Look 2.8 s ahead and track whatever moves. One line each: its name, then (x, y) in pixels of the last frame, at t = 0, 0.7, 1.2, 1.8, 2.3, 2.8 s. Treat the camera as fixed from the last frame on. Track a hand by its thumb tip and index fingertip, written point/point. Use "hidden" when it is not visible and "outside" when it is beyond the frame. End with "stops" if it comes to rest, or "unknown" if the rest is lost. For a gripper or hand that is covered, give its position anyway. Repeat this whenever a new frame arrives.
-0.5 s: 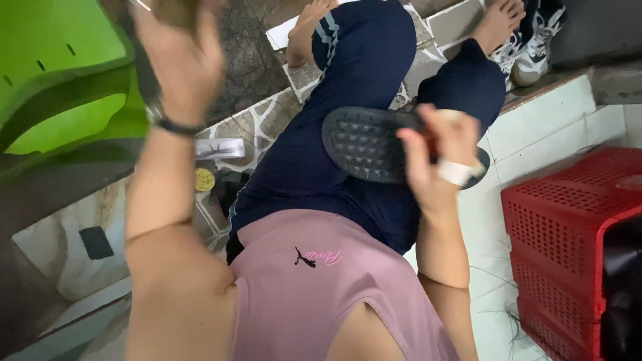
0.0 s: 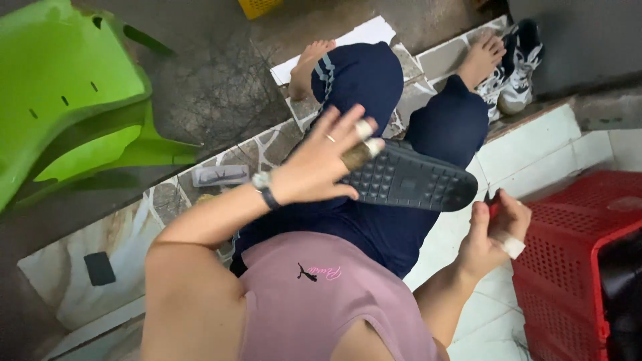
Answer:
small red thread snips: (492, 208) (499, 219) (537, 260) outside outside hidden
black rubber sandal: hidden hidden hidden outside outside (425, 156)
left hand: (356, 197)/(377, 136) outside (442, 111)/(444, 90) (437, 112)/(436, 86) (454, 100)/(466, 74) (440, 200)/(479, 194)
right hand: (484, 202)/(504, 195) (488, 209)/(515, 204) (534, 249)/(552, 247) outside outside (487, 245)/(489, 234)

